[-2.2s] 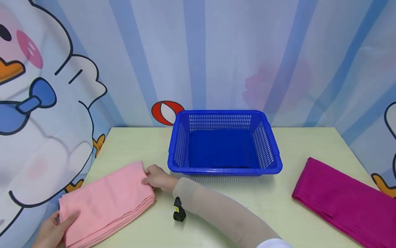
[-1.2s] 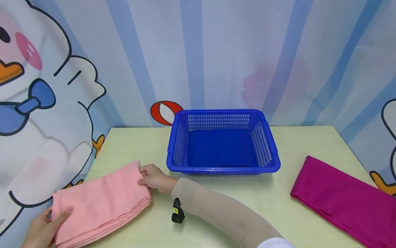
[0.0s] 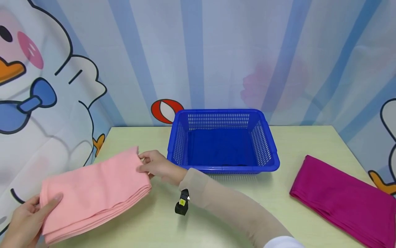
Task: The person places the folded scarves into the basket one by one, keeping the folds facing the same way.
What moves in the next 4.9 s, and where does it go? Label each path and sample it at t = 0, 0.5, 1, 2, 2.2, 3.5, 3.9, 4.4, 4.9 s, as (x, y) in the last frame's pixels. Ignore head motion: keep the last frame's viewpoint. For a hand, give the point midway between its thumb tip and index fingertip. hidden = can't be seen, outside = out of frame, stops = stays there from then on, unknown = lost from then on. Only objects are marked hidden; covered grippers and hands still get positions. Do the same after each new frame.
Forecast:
light pink folded scarf: (97, 195) (103, 187) (111, 179) (137, 163) (143, 160) (166, 149) (173, 146) (182, 141) (190, 138)
left hand: (70, 187) (74, 178) (82, 173) (109, 154) (115, 152) (136, 140) (143, 136) (151, 130) (159, 126)
right hand: (140, 162) (147, 156) (155, 151) (177, 138) (181, 137) (201, 130) (207, 129) (215, 126) (222, 124)

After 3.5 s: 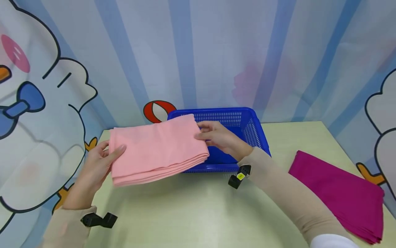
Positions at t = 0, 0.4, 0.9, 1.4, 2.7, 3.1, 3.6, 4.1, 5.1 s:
light pink folded scarf: (159, 150) (166, 147) (175, 141) (183, 138) (204, 134) (207, 133) (212, 133) (214, 135) (216, 139)
left hand: (128, 142) (136, 137) (144, 131) (152, 127) (172, 124) (176, 123) (180, 123) (181, 124) (187, 129)
right hand: (194, 130) (200, 128) (208, 125) (215, 123) (233, 121) (236, 121) (240, 122) (240, 123) (240, 127)

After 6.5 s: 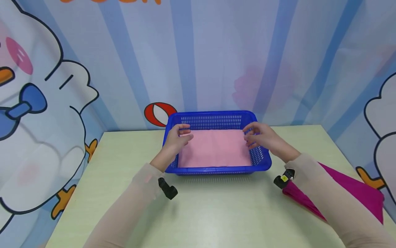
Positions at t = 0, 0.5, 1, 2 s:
left hand: (191, 130) (198, 132) (210, 133) (240, 147)
right hand: (240, 133) (253, 134) (277, 140) (323, 165)

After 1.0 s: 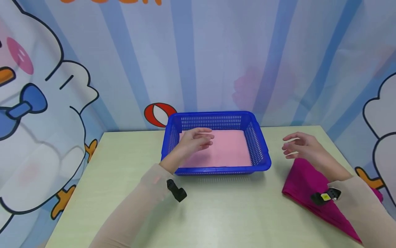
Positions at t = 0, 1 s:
left hand: (210, 133) (240, 147)
right hand: (276, 141) (322, 165)

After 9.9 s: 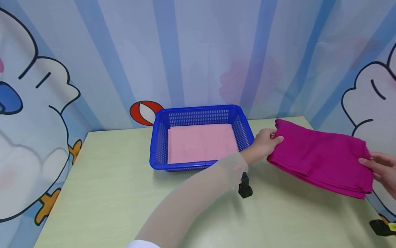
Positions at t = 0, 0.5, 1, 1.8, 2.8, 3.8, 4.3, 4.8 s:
magenta folded scarf: (321, 158) (316, 156) (310, 153) (294, 147) (275, 140) (256, 135) (248, 134) (241, 133)
left hand: (275, 135) (270, 133) (264, 132) (249, 126) (233, 123) (217, 122) (209, 121) (203, 121)

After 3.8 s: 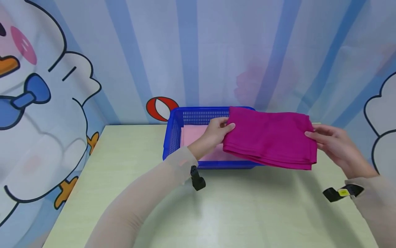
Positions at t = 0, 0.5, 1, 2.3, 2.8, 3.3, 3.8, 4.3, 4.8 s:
magenta folded scarf: (270, 138) (262, 136) (255, 135) (237, 132) (231, 132) (228, 132) (226, 133) (224, 134) (223, 135)
left hand: (231, 123) (223, 121) (217, 121) (200, 120) (196, 120) (193, 121) (191, 122) (191, 125) (191, 127)
right hand: (295, 129) (287, 127) (279, 125) (260, 122) (256, 121) (252, 121) (249, 122) (247, 123) (246, 122)

